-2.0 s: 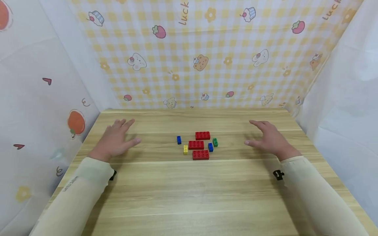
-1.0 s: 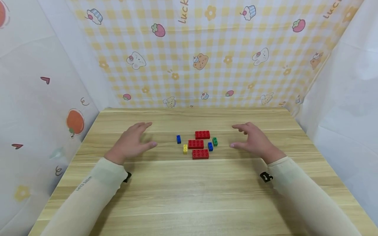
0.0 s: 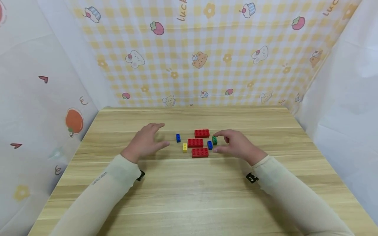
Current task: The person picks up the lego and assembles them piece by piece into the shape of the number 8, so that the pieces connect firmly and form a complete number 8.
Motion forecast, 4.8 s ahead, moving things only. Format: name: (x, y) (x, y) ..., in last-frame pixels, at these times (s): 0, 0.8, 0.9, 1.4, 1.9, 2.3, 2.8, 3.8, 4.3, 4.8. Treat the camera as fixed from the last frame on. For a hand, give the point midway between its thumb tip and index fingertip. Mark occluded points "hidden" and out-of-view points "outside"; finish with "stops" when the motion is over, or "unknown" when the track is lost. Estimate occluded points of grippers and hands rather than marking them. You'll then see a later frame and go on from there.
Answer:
left hand: (164, 134) (170, 135) (170, 135) (172, 137) (173, 137) (174, 136) stops
right hand: (212, 144) (205, 152) stops

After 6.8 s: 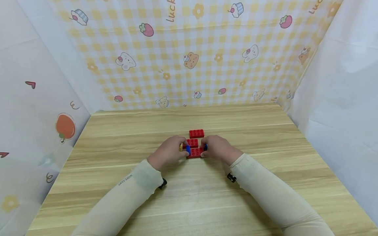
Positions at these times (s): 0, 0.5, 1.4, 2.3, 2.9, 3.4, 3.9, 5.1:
right hand: (200, 154) (200, 154) (200, 154) (200, 154) (199, 153) (205, 144) (208, 139) (207, 140)

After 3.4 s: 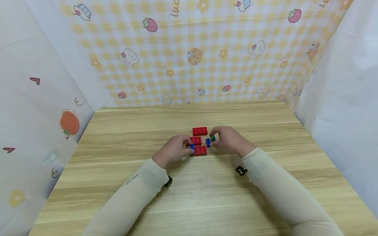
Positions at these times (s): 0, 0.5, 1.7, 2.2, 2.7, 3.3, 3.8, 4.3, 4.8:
small green lego brick: (213, 138) (213, 138) (213, 137) (213, 137) (213, 138) (212, 138) (208, 142) (206, 145) (204, 146)
right hand: (208, 142) (211, 137) (211, 138) (211, 138) (212, 139) (212, 139) (207, 144) (204, 147) (203, 148)

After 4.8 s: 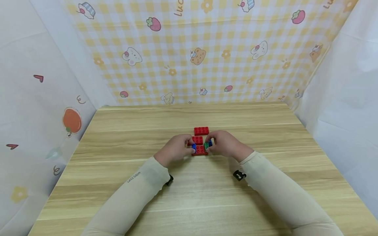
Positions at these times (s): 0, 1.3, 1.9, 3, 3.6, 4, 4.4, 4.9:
left hand: (191, 150) (191, 150) (192, 150) (189, 140) stops

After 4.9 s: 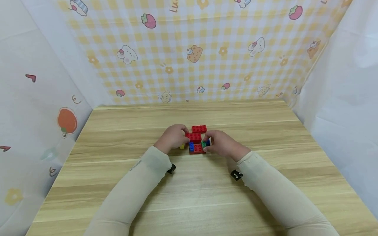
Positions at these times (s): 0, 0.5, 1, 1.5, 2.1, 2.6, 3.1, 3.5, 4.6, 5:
long red lego brick: (194, 137) (193, 135) (194, 138) (196, 142) stops
left hand: (187, 138) (186, 136) (187, 139) (189, 143) (190, 143) stops

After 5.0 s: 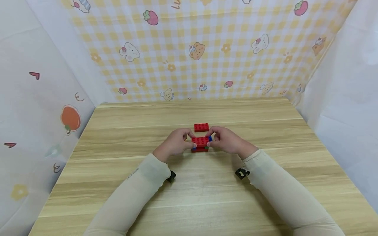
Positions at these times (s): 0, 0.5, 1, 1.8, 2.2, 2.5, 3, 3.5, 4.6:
left hand: (193, 144) (193, 144) (194, 144) (194, 144) (187, 137) (182, 135) (182, 139) stops

